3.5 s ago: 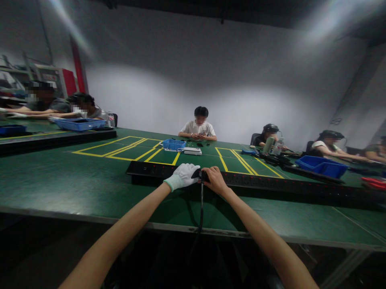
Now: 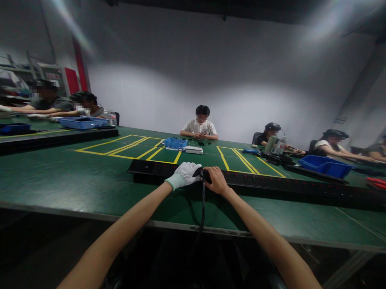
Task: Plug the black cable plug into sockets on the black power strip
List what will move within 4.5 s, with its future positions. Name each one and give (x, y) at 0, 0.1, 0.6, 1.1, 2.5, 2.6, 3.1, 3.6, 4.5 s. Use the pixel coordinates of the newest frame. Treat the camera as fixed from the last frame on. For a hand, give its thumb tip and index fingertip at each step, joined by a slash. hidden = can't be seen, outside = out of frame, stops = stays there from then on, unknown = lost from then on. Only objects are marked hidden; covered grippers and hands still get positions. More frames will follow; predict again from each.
black plug with cable: (204, 174) (204, 174) (204, 174) (204, 174) (204, 174) (204, 173) (204, 173) (205, 174) (214, 166)
left hand: (201, 178)/(201, 166) (201, 178)/(200, 166) (202, 178)/(201, 166) (202, 178)/(201, 165) (202, 178)/(200, 166) (202, 178)/(200, 166) (202, 180)/(200, 166) (198, 185)/(196, 168) (193, 182)/(189, 167)
right hand: (204, 180)/(203, 170) (203, 179)/(203, 170) (202, 179)/(203, 170) (202, 179)/(203, 169) (202, 178)/(203, 169) (203, 178)/(203, 168) (202, 176)/(202, 169) (203, 177)/(203, 170) (210, 165)/(211, 160)

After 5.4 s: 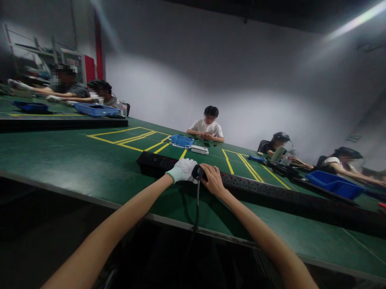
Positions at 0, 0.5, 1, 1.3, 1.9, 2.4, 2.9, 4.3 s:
black plug with cable: (199, 172) (201, 173) (217, 178) stops
long black power strip: (258, 191) (259, 192) (275, 197) stops
left hand: (198, 182)/(195, 168) (200, 183)/(195, 169) (215, 188)/(210, 172) (214, 188)/(212, 169) (214, 187)/(216, 170) (214, 187)/(216, 170) (211, 189)/(215, 170) (212, 187)/(209, 172)
right hand: (199, 178)/(201, 165) (203, 182)/(206, 168) (218, 187)/(220, 173) (218, 188)/(218, 172) (219, 184)/(219, 172) (219, 182)/(219, 172) (217, 181)/(218, 173) (214, 182)/(217, 174)

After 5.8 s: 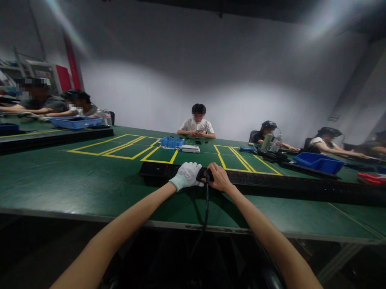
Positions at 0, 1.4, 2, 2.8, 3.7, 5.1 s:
black plug with cable: (208, 174) (208, 173) (212, 167) (196, 174) (198, 173) (205, 175)
left hand: (204, 184)/(199, 168) (205, 184)/(199, 169) (197, 184)/(192, 168) (195, 183)/(189, 168) (196, 183)/(190, 168) (202, 183)/(196, 169)
right hand: (205, 178)/(207, 171) (206, 174)/(209, 169) (207, 168)/(208, 164) (195, 174)/(196, 168) (199, 180)/(201, 166) (202, 174)/(204, 169)

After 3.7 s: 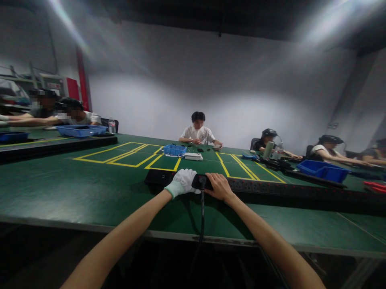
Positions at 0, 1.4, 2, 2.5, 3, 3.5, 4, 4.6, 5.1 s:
black plug with cable: (203, 181) (209, 182) stops
long black power strip: (268, 189) (274, 189) stops
left hand: (200, 191)/(194, 176) (207, 191)/(201, 176) (207, 191)/(201, 177) (206, 191)/(201, 177) (206, 191)/(203, 174) stops

